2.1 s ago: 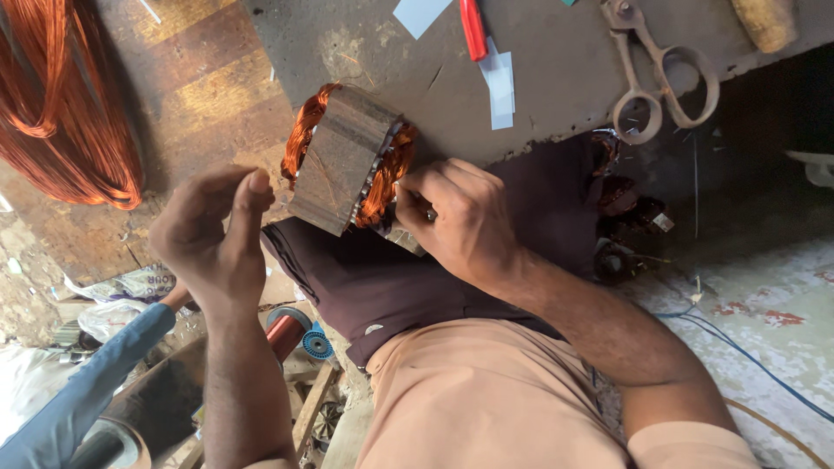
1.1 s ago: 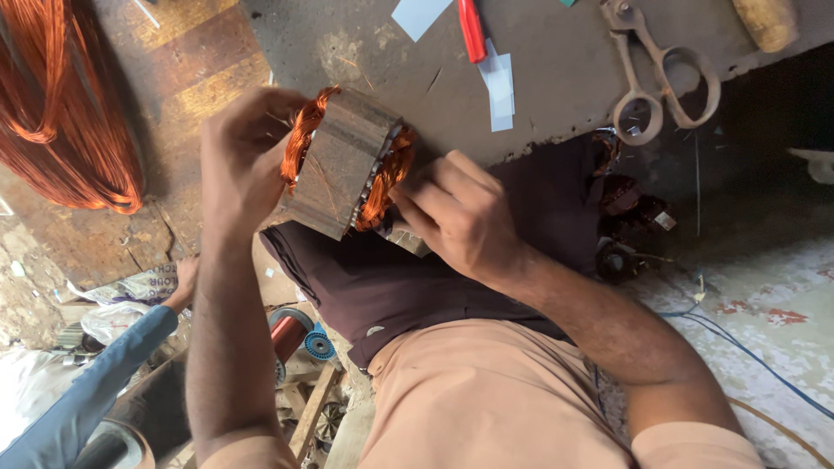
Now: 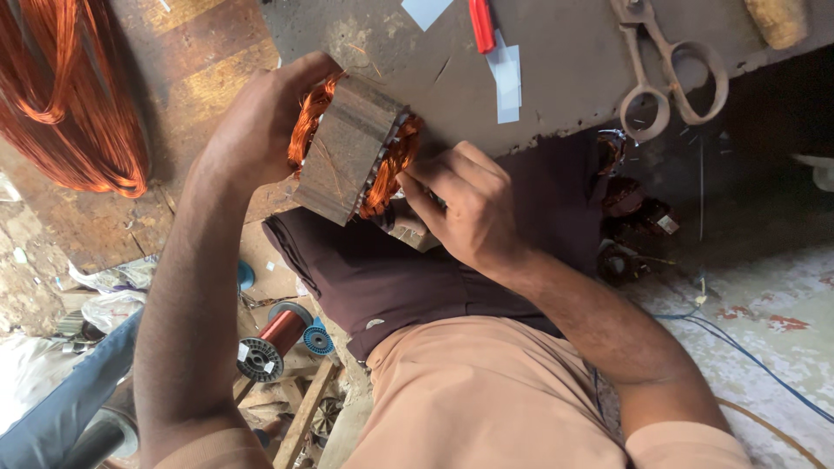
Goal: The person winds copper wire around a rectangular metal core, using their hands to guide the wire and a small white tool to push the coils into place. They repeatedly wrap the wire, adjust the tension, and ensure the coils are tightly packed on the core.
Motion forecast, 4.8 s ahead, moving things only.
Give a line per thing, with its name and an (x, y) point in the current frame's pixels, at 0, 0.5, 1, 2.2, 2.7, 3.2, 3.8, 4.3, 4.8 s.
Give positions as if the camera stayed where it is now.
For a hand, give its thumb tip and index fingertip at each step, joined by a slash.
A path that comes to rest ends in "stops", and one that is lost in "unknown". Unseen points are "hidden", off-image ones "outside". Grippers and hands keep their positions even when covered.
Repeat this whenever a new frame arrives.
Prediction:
right hand: (405, 178)/(414, 172) (404, 181)/(410, 176) (405, 182)/(411, 175) (406, 175)/(410, 167) (400, 199)/(407, 187) (399, 190)/(407, 178) (401, 179)/(409, 173) stops

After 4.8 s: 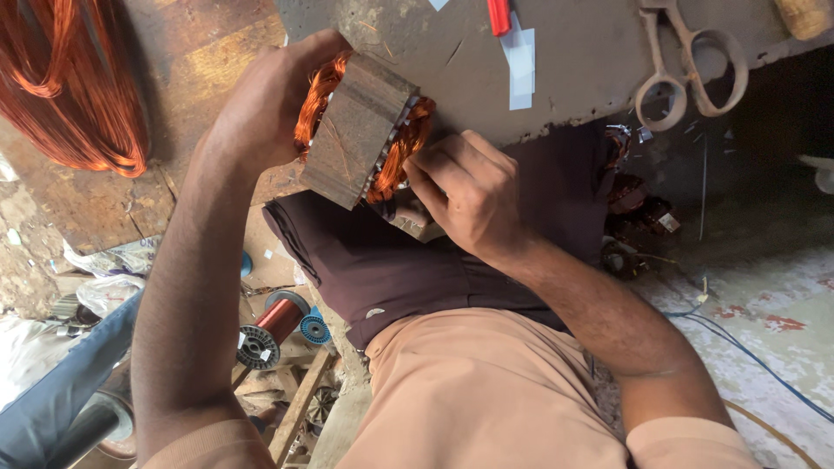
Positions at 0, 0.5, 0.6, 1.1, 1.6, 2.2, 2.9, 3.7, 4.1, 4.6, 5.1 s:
metal stator core with copper windings: (361, 129) (361, 130) (359, 129) (351, 128) (353, 131) (353, 130) (349, 127) (356, 122) (363, 128) (354, 127) (326, 140)
left hand: (341, 120)/(357, 45) (336, 109)/(354, 63) (330, 117)/(348, 66) (326, 112)/(337, 69) (329, 117)/(341, 80) (331, 108)/(343, 77) (328, 122)/(340, 82) (311, 58)/(283, 40) (392, 155)/(352, 67) (393, 156)/(352, 74) (373, 183)/(359, 92)
right hand: (412, 163)/(421, 160) (411, 161)/(427, 160) (410, 158)/(429, 161) (404, 159)/(414, 152) (409, 164)/(418, 158) (406, 157)/(410, 156) (414, 172)/(401, 163) (443, 167)/(436, 160) (385, 202)/(377, 185) (386, 188)/(370, 180) (434, 143)/(433, 125)

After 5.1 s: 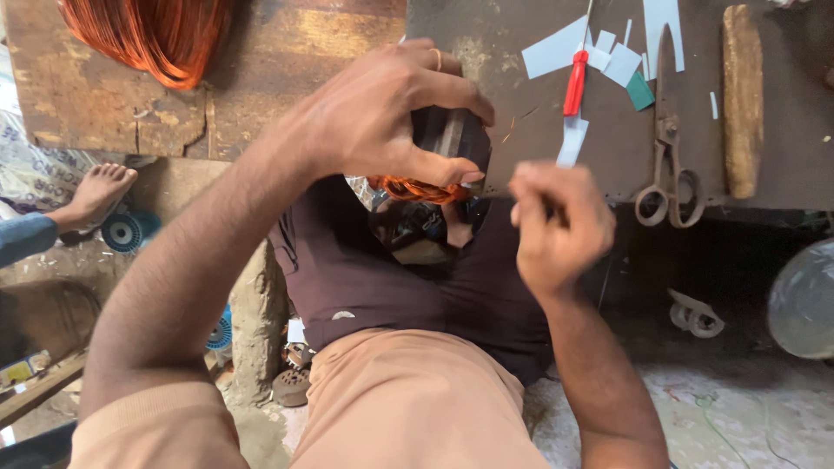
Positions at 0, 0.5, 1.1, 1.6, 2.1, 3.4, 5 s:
metal stator core with copper windings: (440, 137) (415, 116) (441, 99) (448, 105) (450, 107) (441, 89) (431, 91)
left hand: (469, 187)/(484, 114) (434, 158)/(425, 74) (474, 128)/(468, 60) (478, 142)/(478, 73) (486, 142)/(487, 77) (501, 88)/(483, 45) (484, 91)/(472, 41)
right hand: (512, 179)/(518, 166) (429, 217)/(431, 199) (410, 171)/(416, 151) (420, 177)/(415, 165) (403, 169)/(419, 152) (401, 178)/(443, 103) (400, 188)/(429, 115)

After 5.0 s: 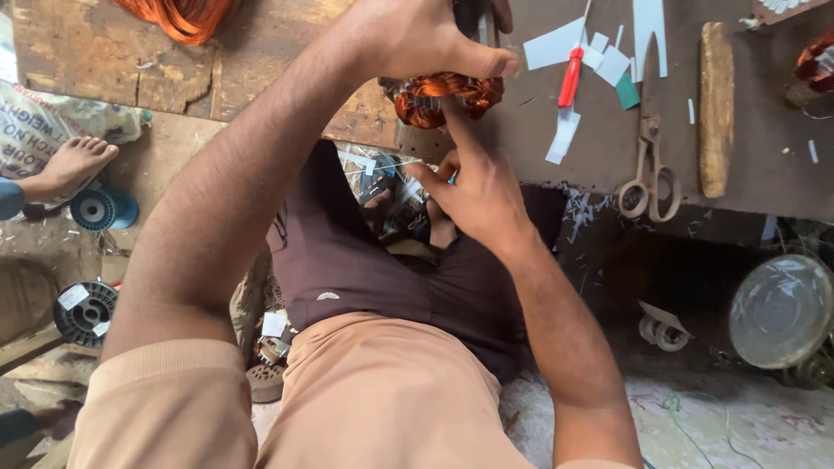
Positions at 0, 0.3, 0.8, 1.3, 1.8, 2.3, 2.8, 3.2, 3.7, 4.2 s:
metal stator core with copper windings: (453, 65) (464, 72) (458, 62) (471, 119) (470, 128) (494, 114) (494, 114) (489, 176) (464, 112) (475, 102)
red-handled screwdriver: (573, 63) (573, 63) (573, 63) (573, 63) (573, 63) (573, 63) (573, 63) (573, 63) (573, 63) (508, 226)
left hand: (507, 69)/(497, 22) (512, 89)/(502, 38) (506, 94)/outside (457, 98)/(434, 27) (448, 175)/(435, 126) (431, 112)/outside (411, 74)/(418, 38) (430, 122)/(456, 69) (468, 130)/(449, 36) (496, 104)/(474, 8)
right hand: (410, 163)/(446, 93) (400, 151)/(442, 123) (437, 158)/(461, 120) (457, 183)/(490, 149) (467, 188)/(491, 157) (616, 145)/(617, 84) (588, 133)/(590, 93) (641, 160)/(566, 117) (575, 68)/(619, 56) (508, 225)/(522, 204)

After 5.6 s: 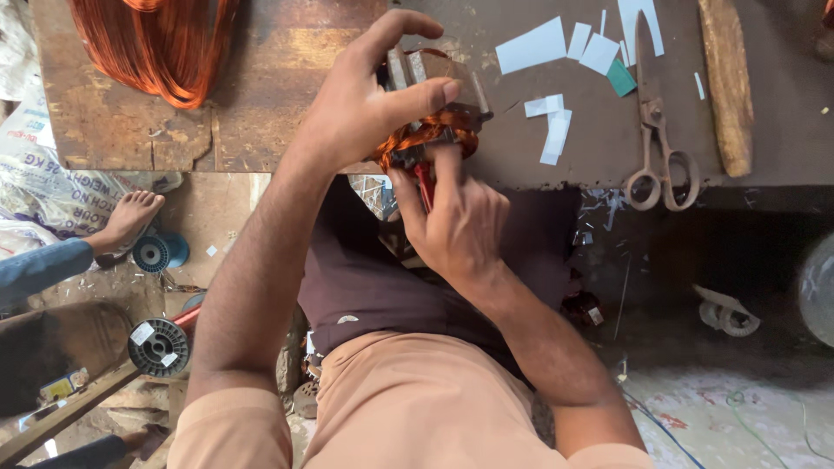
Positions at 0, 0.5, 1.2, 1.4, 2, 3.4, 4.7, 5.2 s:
metal stator core with copper windings: (433, 107) (423, 108) (417, 93) (437, 110) (446, 123) (423, 150) (400, 190) (400, 190)
red-handled screwdriver: (424, 182) (419, 182) (411, 182) (433, 197) hidden hidden (485, 114) (485, 114)
left hand: (450, 101)/(431, 35) (448, 107)/(450, 60) (437, 57)/(432, 33) (468, 85)/(458, 58) (491, 109)/(476, 70) (450, 161)/(386, 108) unknown
right hand: (398, 176)/(427, 159) (350, 223)/(400, 227) (376, 274)/(436, 277) (398, 285)/(460, 284) (396, 230)/(440, 245) (530, 109)/(538, 133) (514, 114)/(516, 110) (474, 293)/(478, 192)

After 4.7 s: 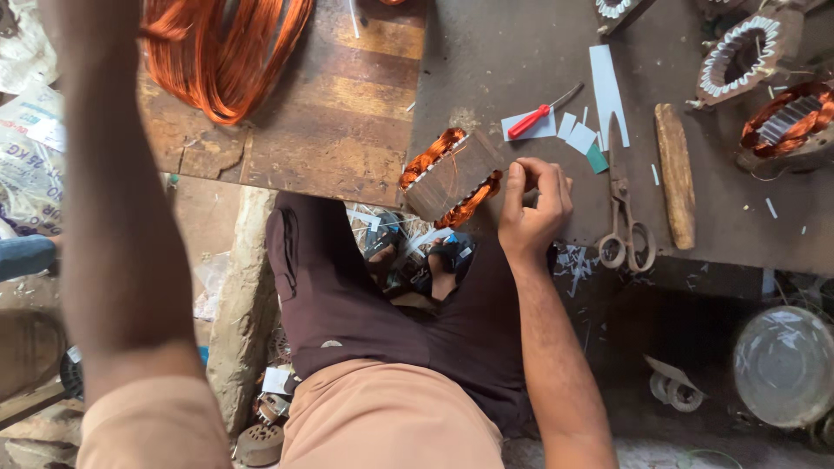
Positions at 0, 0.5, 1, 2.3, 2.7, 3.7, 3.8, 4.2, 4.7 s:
loop of copper wire: hidden (433, 236) (475, 282) (498, 331) (466, 334) (459, 274) (458, 276) (457, 276) (486, 290)
right hand: (516, 164)/(519, 161) (500, 278)/(503, 205) (512, 321)/(495, 305) (646, 382)/(627, 368) (595, 382)/(571, 375) (578, 299)/(572, 288) (524, 304)/(523, 295) (449, 309)/(456, 296) (473, 321)/(479, 309)

